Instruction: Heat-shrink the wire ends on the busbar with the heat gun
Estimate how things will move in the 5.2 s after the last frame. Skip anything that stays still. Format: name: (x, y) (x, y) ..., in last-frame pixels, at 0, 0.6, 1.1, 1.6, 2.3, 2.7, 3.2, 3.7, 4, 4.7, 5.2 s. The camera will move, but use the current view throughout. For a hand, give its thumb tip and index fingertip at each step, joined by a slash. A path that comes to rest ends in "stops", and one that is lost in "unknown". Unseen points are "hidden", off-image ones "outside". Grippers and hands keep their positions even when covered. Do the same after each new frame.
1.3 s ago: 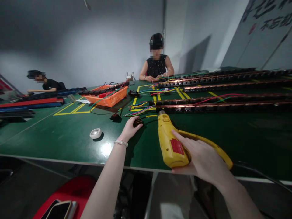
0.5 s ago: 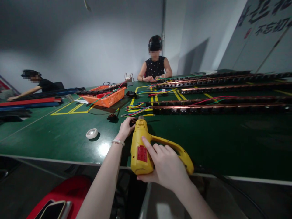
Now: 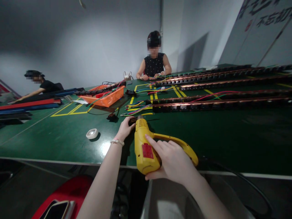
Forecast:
yellow heat gun: (146, 147) (165, 142) (162, 142) (140, 148) (149, 148) (162, 142) (159, 139) (142, 145) (141, 146) (166, 138) (158, 142)
right hand: (145, 182)/(147, 136) (165, 169)/(167, 131) (157, 169)/(165, 131) (133, 176)/(144, 136) (146, 182)/(150, 136) (161, 166)/(164, 131) (157, 161)/(163, 129) (138, 174)/(146, 134) (137, 175)/(144, 135) (167, 165)/(167, 128) (157, 168)/(161, 132)

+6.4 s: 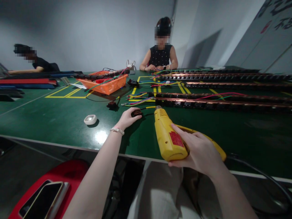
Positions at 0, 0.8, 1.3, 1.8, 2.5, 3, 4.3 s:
yellow heat gun: (170, 136) (151, 138) (157, 138) (173, 133) (150, 138) (155, 138) (148, 137)
right hand: (169, 163)/(173, 124) (147, 166)/(155, 126) (156, 167)/(161, 126) (170, 157)/(177, 122) (144, 168)/(154, 127) (154, 169)/(158, 126) (142, 167)/(153, 126)

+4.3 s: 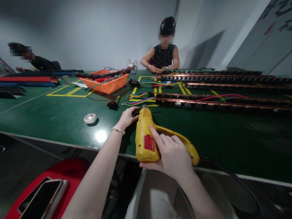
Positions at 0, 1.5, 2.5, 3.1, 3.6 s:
yellow heat gun: (147, 137) (152, 135) (168, 134) (159, 133) (148, 137)
right hand: (140, 167)/(152, 126) (145, 162)/(157, 125) (164, 157)/(172, 122) (152, 155)/(165, 124) (141, 165)/(152, 126)

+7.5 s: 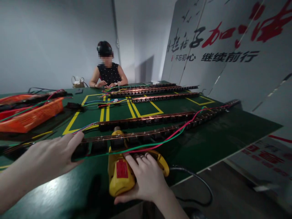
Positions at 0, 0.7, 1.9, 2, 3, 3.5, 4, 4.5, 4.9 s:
yellow heat gun: (121, 165) (121, 165) (122, 159) (123, 159) (79, 191) (38, 215) (56, 208) (103, 185) (94, 187)
long busbar with red and green wires: (171, 131) (162, 114) (155, 116) (154, 116) (123, 123) (107, 126) (105, 128) (111, 127) (107, 128)
left hand: (82, 150)/(81, 139) (97, 130)/(92, 125) (94, 136)/(98, 133) (92, 139)/(96, 137) (51, 142)/(46, 155) (47, 149)/(48, 160) (47, 147)/(47, 158) (46, 146)/(44, 158) (47, 150)/(37, 162)
right hand: (114, 205)/(124, 153) (114, 207)/(124, 148) (123, 190)/(125, 143) (124, 189)/(126, 142) (84, 207)/(88, 166) (62, 213)/(48, 186) outside/(59, 184) outside/(105, 164) outside/(95, 165)

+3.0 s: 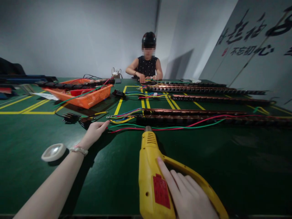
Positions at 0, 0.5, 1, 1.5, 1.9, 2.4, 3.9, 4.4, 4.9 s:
yellow heat gun: (155, 179) (117, 184) (127, 184) (170, 181) (161, 180) (116, 190) hidden hidden (121, 177)
long busbar with red and green wires: (217, 122) (207, 121) (204, 121) (209, 122) (204, 122) (201, 121) (196, 121) (191, 121) (190, 120)
left hand: (110, 122)/(104, 132) (111, 128)/(108, 137) (110, 126)/(107, 134) (108, 125)/(104, 134) (109, 129)/(100, 136) (110, 130)/(103, 136) (111, 122)/(107, 133) (114, 127)/(109, 135) (114, 126)/(108, 136)
right hand: (159, 198)/(164, 157) (131, 191)/(122, 162) (132, 212)/(128, 163) outside/(172, 160) outside/(167, 158) (128, 203)/(119, 166) unknown

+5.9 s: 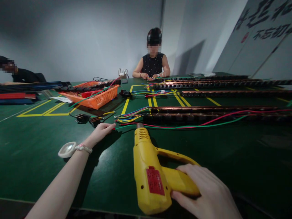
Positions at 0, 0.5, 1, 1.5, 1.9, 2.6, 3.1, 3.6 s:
yellow heat gun: (150, 172) (158, 173) (166, 175) (130, 176) (113, 181) (160, 180) stops
long busbar with red and green wires: (219, 119) (217, 119) (215, 118) (212, 118) (210, 119) stops

